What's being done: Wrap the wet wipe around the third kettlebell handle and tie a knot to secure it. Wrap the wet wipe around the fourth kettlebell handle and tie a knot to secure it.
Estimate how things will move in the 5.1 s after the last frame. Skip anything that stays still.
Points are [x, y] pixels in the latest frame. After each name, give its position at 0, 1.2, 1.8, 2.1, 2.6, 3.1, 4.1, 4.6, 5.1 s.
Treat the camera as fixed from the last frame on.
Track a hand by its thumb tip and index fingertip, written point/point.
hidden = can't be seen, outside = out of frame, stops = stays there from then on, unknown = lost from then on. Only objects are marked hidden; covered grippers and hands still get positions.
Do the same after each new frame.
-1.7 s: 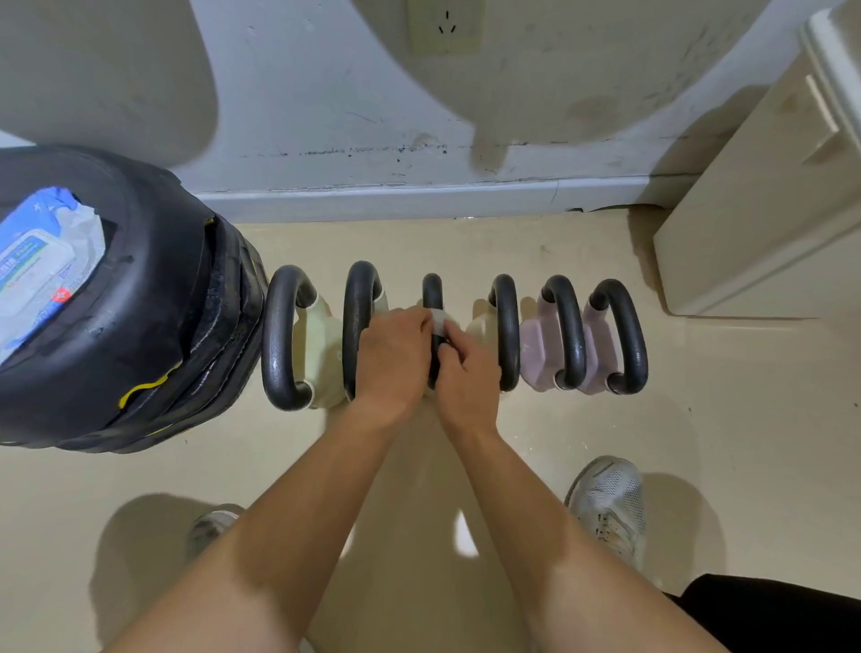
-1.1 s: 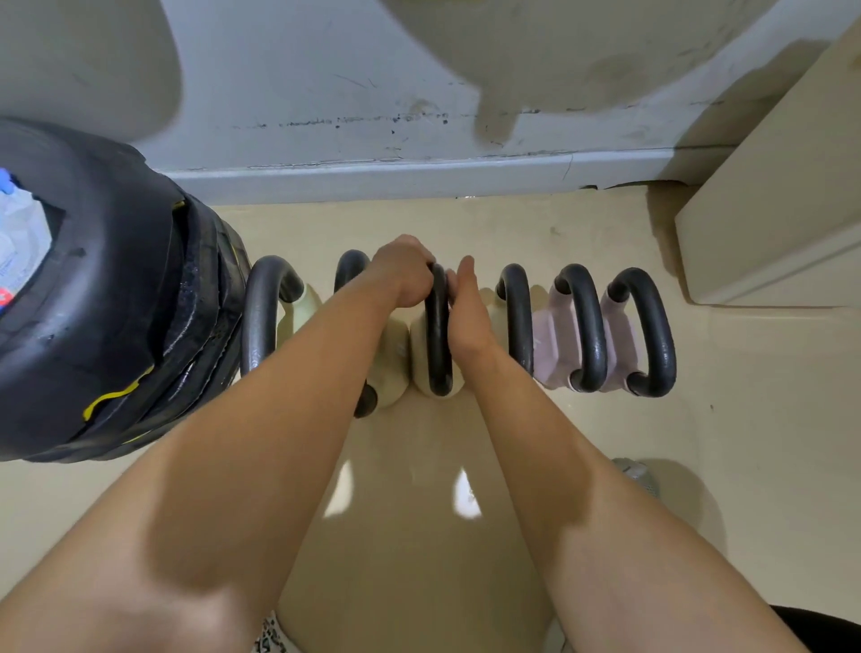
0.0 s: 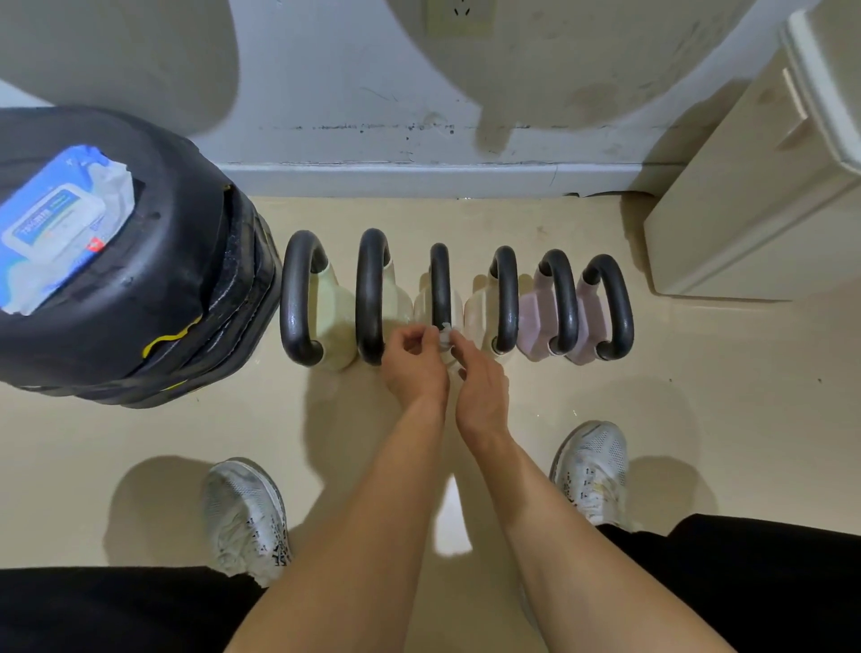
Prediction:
white wet wipe: [445, 338] [439, 254] [457, 299] [476, 259] [512, 270] [508, 283] [508, 292] [515, 290] [515, 289]
left hand: [431, 328]/[430, 330] [448, 263]/[448, 257] [440, 290]/[445, 297] [461, 243]/[466, 247] [458, 256]/[472, 248] [475, 295]/[483, 303] [513, 265]/[497, 292] [496, 292]/[503, 274] [503, 287]/[510, 286]
right hand: [465, 343]/[442, 327] [455, 251]/[420, 264] [469, 300]/[454, 299] [452, 294]/[442, 280] [556, 273]/[539, 271] [525, 288]/[507, 289] [526, 310]/[517, 327] [541, 300]/[528, 318] [531, 290]/[528, 288]

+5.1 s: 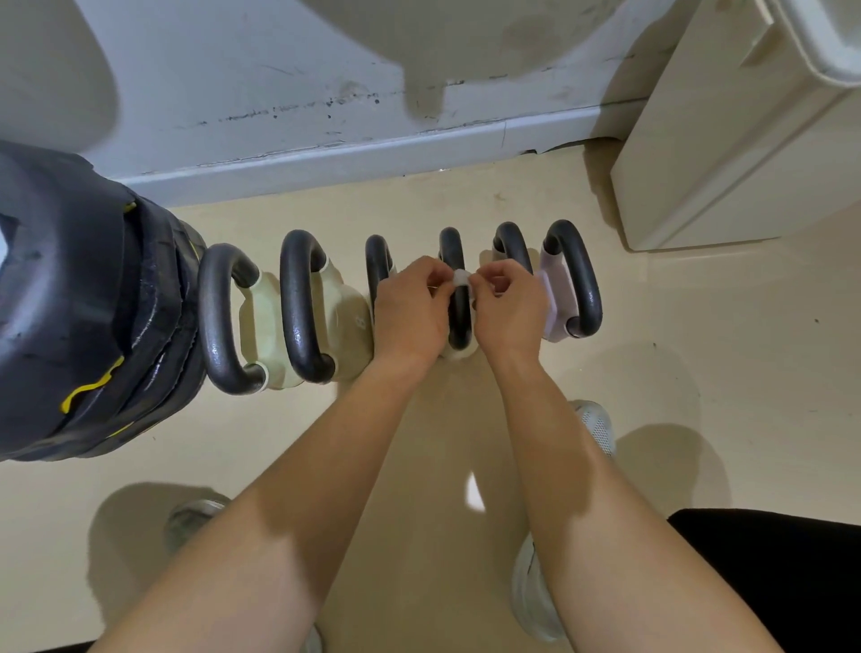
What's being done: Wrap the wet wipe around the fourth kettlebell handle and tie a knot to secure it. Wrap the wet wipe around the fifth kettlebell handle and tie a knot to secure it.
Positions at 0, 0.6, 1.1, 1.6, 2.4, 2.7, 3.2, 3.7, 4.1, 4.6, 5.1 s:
white wet wipe: [460, 277] [449, 225] [450, 223] [454, 266] [462, 338] [454, 248] [461, 237] [473, 310] [502, 259] [546, 212] [525, 276]
left hand: [445, 278]/[452, 276] [436, 239]/[457, 241] [423, 192]/[467, 221] [468, 309]/[476, 308] [449, 334]/[485, 329] [461, 245]/[488, 272] [431, 217]/[458, 244] [461, 297]/[463, 301] [482, 252]/[484, 254] [491, 189]/[495, 168] [488, 286]/[497, 287]
right hand: [480, 275]/[477, 273] [453, 230]/[429, 256] [472, 215]/[433, 241] [460, 326]/[462, 310] [483, 316]/[451, 328] [464, 238]/[440, 274] [500, 216]/[453, 235] [487, 312]/[472, 312] [502, 299]/[487, 240] [573, 241]/[578, 224] [546, 261]/[538, 293]

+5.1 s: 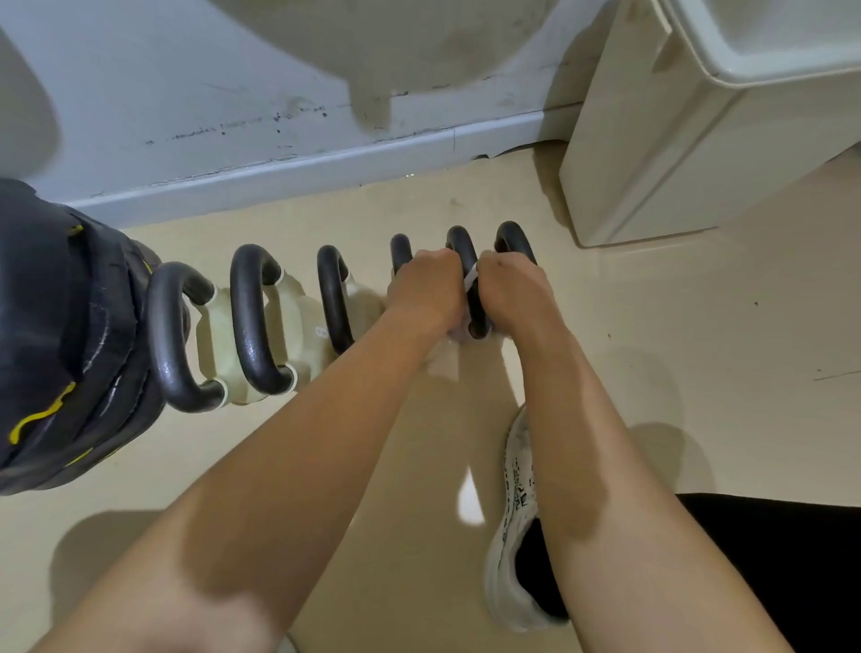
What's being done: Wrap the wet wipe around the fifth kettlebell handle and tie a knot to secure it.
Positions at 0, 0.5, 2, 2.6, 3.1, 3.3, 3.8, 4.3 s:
white wet wipe: [471, 277] [473, 266] [483, 266] [468, 268] [473, 269] [471, 266] [466, 248] [461, 230]
left hand: [437, 289]/[446, 290] [449, 285]/[453, 279] [450, 272]/[456, 260] [454, 278]/[456, 267] [452, 268]/[458, 277] [458, 261]/[469, 279] [444, 184]/[491, 229] [443, 198]/[486, 236]
right hand: [489, 262]/[484, 293] [480, 256]/[466, 272] [492, 278]/[493, 281] [469, 276]/[483, 248] [475, 276]/[466, 268] [475, 279]/[454, 266] [483, 187]/[438, 226] [503, 200]/[450, 229]

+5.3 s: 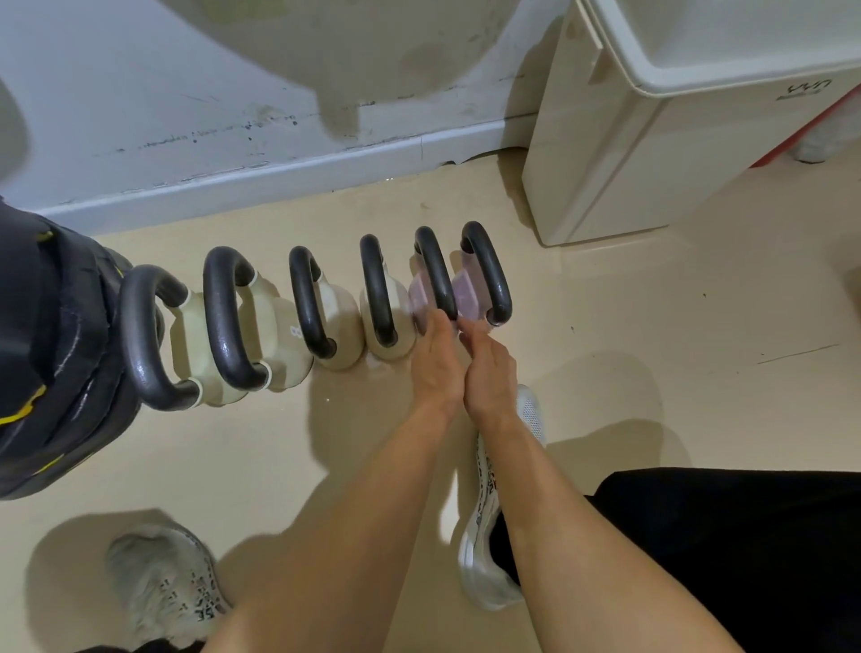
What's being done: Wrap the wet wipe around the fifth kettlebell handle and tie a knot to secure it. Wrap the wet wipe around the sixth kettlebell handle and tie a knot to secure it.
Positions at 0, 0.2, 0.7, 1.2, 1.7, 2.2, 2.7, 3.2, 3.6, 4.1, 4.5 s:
white wet wipe: [456, 327] [451, 336] [441, 281] [447, 302] [458, 309] [497, 194] [493, 264] [488, 270] [484, 272] [508, 252] [489, 251]
left hand: [440, 309]/[470, 319] [424, 304]/[458, 298] [417, 262]/[465, 272] [439, 299]/[440, 312] [440, 287]/[439, 299] [415, 151]/[415, 153] [454, 280]/[458, 277] [467, 252]/[461, 240] [470, 240]/[468, 230] [547, 167]/[556, 181] [477, 266]/[468, 246]
right hand: [475, 321]/[442, 332] [484, 320]/[453, 314] [463, 264]/[431, 280] [475, 290]/[443, 296] [473, 316]/[461, 300] [521, 233]/[522, 232] [549, 248]/[510, 264] [513, 233]/[490, 255] [491, 255]/[491, 256] [491, 259]/[505, 277] [491, 261]/[482, 250]

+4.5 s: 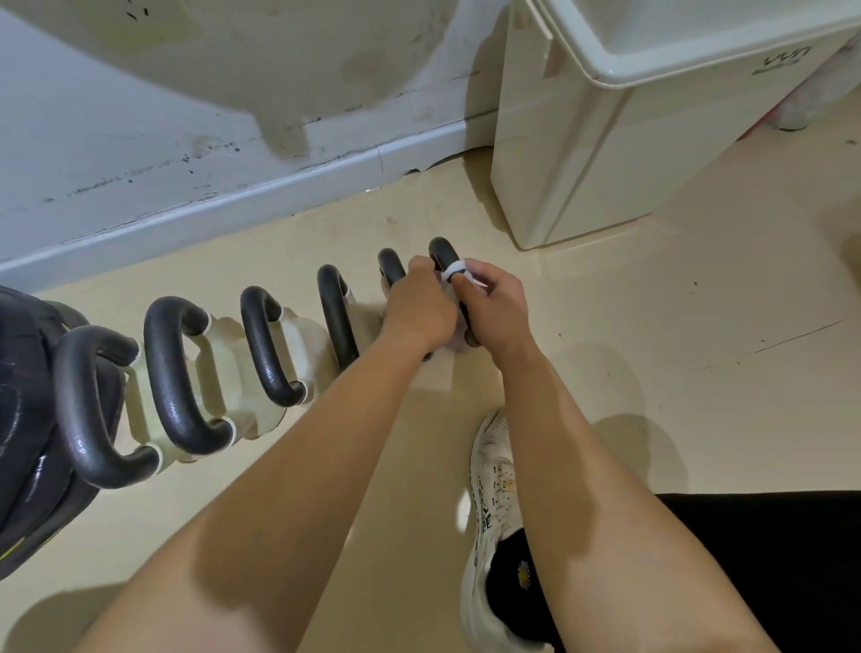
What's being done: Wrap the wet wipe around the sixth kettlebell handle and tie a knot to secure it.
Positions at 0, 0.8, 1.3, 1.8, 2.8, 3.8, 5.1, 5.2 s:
white wet wipe: [457, 271] [460, 269] [460, 284] [432, 234] [486, 333] [472, 307] [426, 258] [433, 260]
left hand: [445, 289]/[435, 267] [444, 276]/[441, 270] [455, 277]/[463, 278] [418, 234]/[427, 237] [476, 330]/[488, 333] [466, 309]/[482, 301] [400, 244]/[423, 241] [391, 238]/[420, 235]
right hand: [460, 281]/[449, 270] [458, 276]/[463, 267] [481, 291]/[457, 283] [479, 199]/[424, 245] [523, 322]/[485, 318] [511, 292]/[470, 317] [490, 233]/[461, 226] [488, 259]/[461, 233]

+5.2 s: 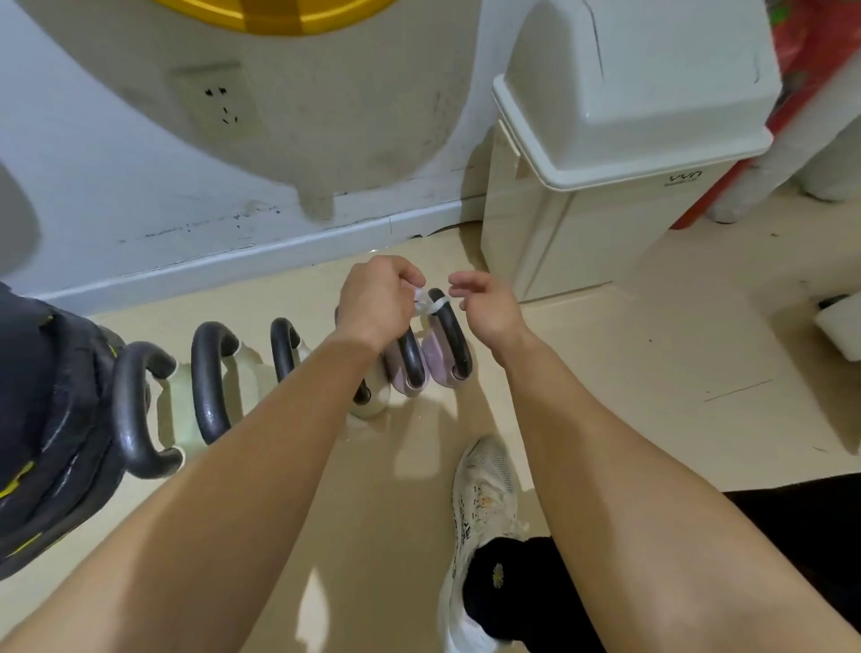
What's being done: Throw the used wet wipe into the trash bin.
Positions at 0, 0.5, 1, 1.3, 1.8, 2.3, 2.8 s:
white wet wipe: [429, 302] [432, 275] [447, 228] [476, 157] [662, 83] outside hidden
white trash bin swing lid: [677, 57] [677, 57] [677, 57] [677, 57] [677, 57] [677, 57] outside
left hand: [399, 283]/[420, 282] [390, 166]/[420, 138] [354, 141]/[373, 110] [474, 214]/[463, 168] [663, 97]/[639, 76] [643, 94]/[637, 68] [634, 72]/[628, 43]
right hand: [472, 304]/[452, 283] [436, 318]/[419, 325] [434, 251]/[410, 265] [500, 176]/[495, 178] [653, 120]/[656, 102] outside [720, 55]/[700, 58]

